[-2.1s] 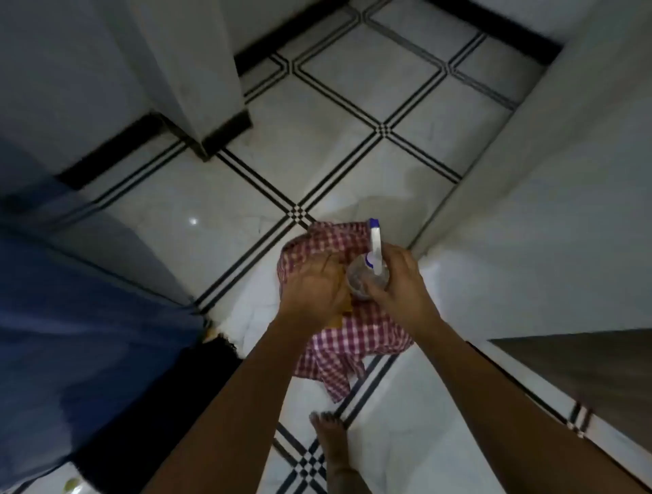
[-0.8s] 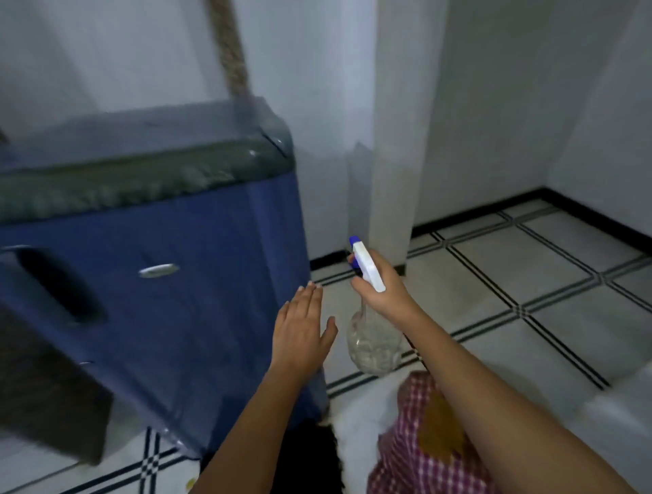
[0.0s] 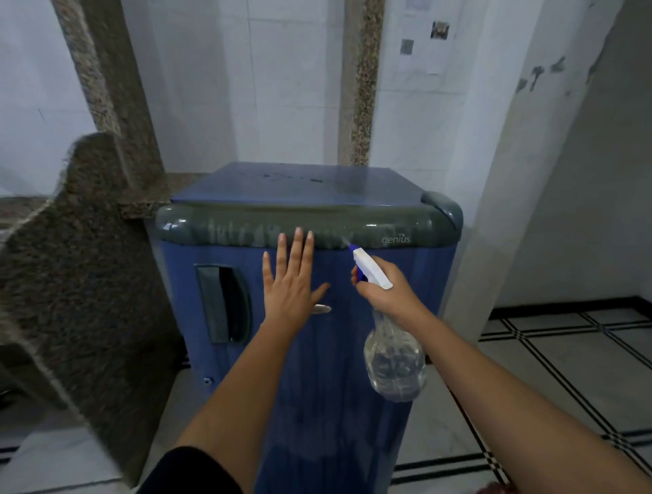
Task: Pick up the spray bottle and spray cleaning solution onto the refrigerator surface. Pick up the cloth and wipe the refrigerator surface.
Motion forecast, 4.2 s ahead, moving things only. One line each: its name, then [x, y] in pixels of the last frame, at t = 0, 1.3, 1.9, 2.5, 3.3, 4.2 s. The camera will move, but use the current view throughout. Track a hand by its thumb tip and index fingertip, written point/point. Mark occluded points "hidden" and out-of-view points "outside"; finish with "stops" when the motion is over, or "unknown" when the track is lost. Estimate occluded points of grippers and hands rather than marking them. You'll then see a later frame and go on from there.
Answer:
clear spray bottle with white and blue trigger: [389, 337] [377, 328] [396, 335] [484, 390] outside outside
left hand: [328, 293]/[302, 232] [335, 285]/[321, 223] [353, 276]/[344, 231] [435, 325]/[426, 281] outside outside
right hand: [359, 285]/[354, 279] [364, 282]/[357, 272] [391, 288]/[388, 277] [475, 350]/[478, 349] outside outside

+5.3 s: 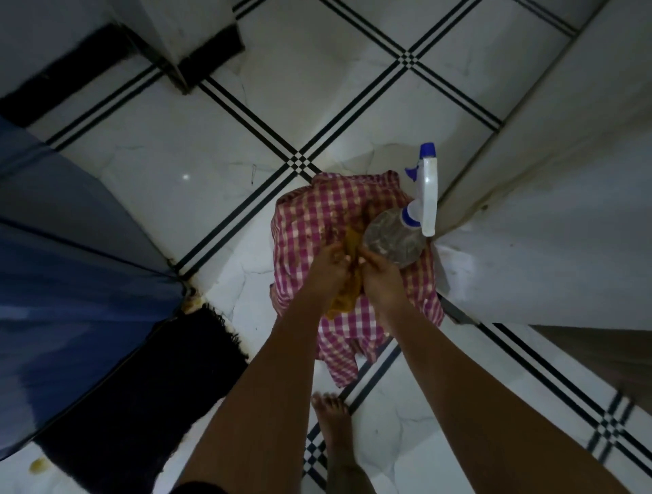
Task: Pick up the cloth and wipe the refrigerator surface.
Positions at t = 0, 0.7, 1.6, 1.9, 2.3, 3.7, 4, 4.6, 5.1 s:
mustard yellow cleaning cloth: [348, 275] [339, 266] outside hidden hidden hidden hidden hidden hidden
left hand: [349, 257]/[354, 252] [322, 240]/[323, 236] unknown

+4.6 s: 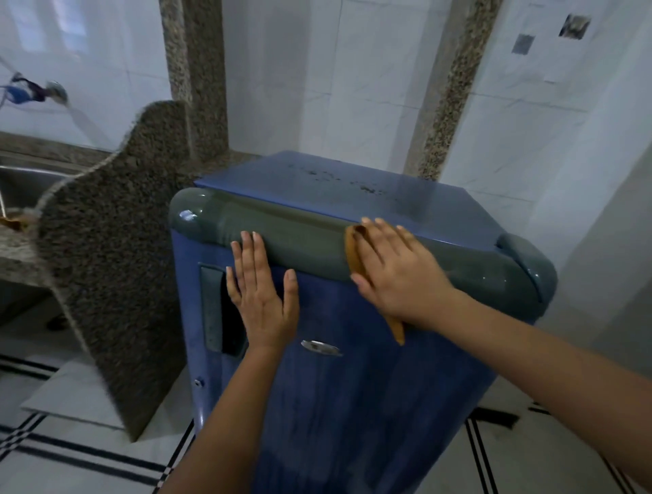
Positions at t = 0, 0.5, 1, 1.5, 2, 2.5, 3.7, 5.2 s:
mustard yellow cleaning cloth: [371, 273] [286, 255] [260, 251] [232, 242] [211, 237] [215, 248] [240, 311] [180, 283]
left hand: [288, 264]/[252, 235] [262, 264]/[239, 232] [222, 261]/[190, 243] [206, 273]/[175, 257] [199, 274]/[174, 257] [202, 276]/[178, 260] [232, 265]/[247, 272] [198, 253]/[169, 235]
right hand: [356, 268]/[364, 230] [263, 247]/[277, 214] [243, 252]/[238, 220] [211, 247]/[198, 225] [199, 251]/[194, 233] [203, 257]/[189, 235] [224, 282]/[229, 251] [216, 265]/[217, 233]

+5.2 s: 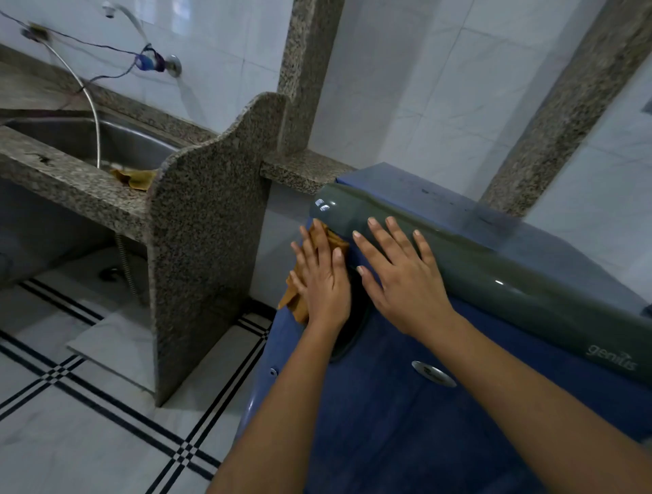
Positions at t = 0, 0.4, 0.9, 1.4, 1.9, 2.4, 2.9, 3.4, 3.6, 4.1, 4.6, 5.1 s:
mustard yellow cleaning cloth: [312, 273] [327, 269] [369, 245] [447, 272] [467, 299] [517, 343] [508, 314] [532, 352] [553, 364] [537, 400] [561, 409] [614, 428]
left hand: [335, 248]/[312, 224] [363, 256]/[335, 223] [423, 229]/[410, 192] [512, 288]/[504, 257] [509, 292]/[508, 272] [520, 295]/[521, 284] [427, 311]/[436, 263] [464, 332]/[468, 283] [486, 349]/[494, 299] [482, 379]/[484, 319] [499, 406]/[504, 351] [537, 411]/[545, 357]
right hand: [363, 264]/[361, 232] [394, 262]/[402, 231] [488, 287]/[489, 260] [567, 317]/[572, 290] [543, 340]/[539, 309] [550, 319]/[559, 315] [467, 288]/[481, 257] [485, 329]/[509, 302] [516, 331]/[555, 306] [491, 378]/[515, 350] [514, 386]/[561, 355] [582, 403]/[643, 381]

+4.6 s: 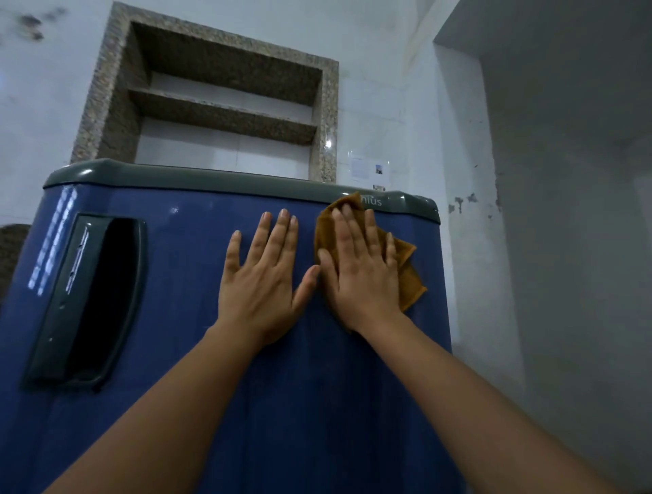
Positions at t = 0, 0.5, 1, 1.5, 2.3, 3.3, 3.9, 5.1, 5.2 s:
mustard yellow cleaning cloth: [367, 257] [413, 264] [422, 276] [382, 322] [273, 344] [143, 371] [191, 293] [120, 320] [62, 325]
left hand: [314, 266]/[288, 212] [354, 272]/[333, 228] [377, 292]/[349, 256] [329, 324]/[304, 280] [178, 347]/[166, 297] [138, 300]/[147, 305] [209, 289]/[189, 235] [86, 310]/[65, 272] outside
right hand: [321, 253]/[334, 208] [379, 250]/[393, 212] [394, 253]/[417, 217] [335, 315]/[347, 272] [223, 357]/[226, 305] [147, 340]/[163, 303] [233, 320]/[236, 282] [164, 327]/[191, 282] [130, 319]/[157, 271]

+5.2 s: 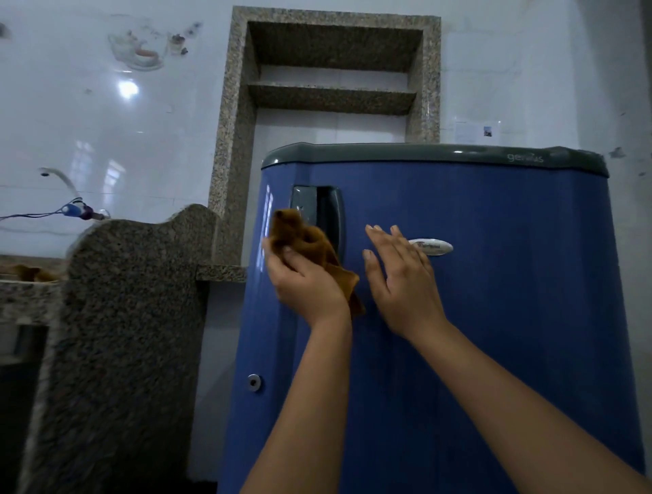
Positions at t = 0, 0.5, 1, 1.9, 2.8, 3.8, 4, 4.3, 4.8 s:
mustard yellow cleaning cloth: [314, 259] [300, 229] [282, 260] [272, 293] [319, 345] [339, 246] [334, 221] [328, 266] [318, 299]
left hand: [281, 251]/[261, 237] [315, 202]/[293, 178] [297, 244]/[280, 212] [289, 278]/[270, 248] [351, 333]/[330, 293] [290, 292]/[282, 251] [297, 295]/[285, 256] [297, 298]/[282, 261] [285, 336]/[275, 296]
right hand: [366, 253]/[366, 223] [353, 220]/[354, 192] [311, 228]/[311, 198] [311, 263]/[317, 224] [376, 310]/[385, 267] [337, 228]/[335, 207] [324, 253]/[324, 228] [335, 284]/[329, 259] [319, 333]/[318, 294]

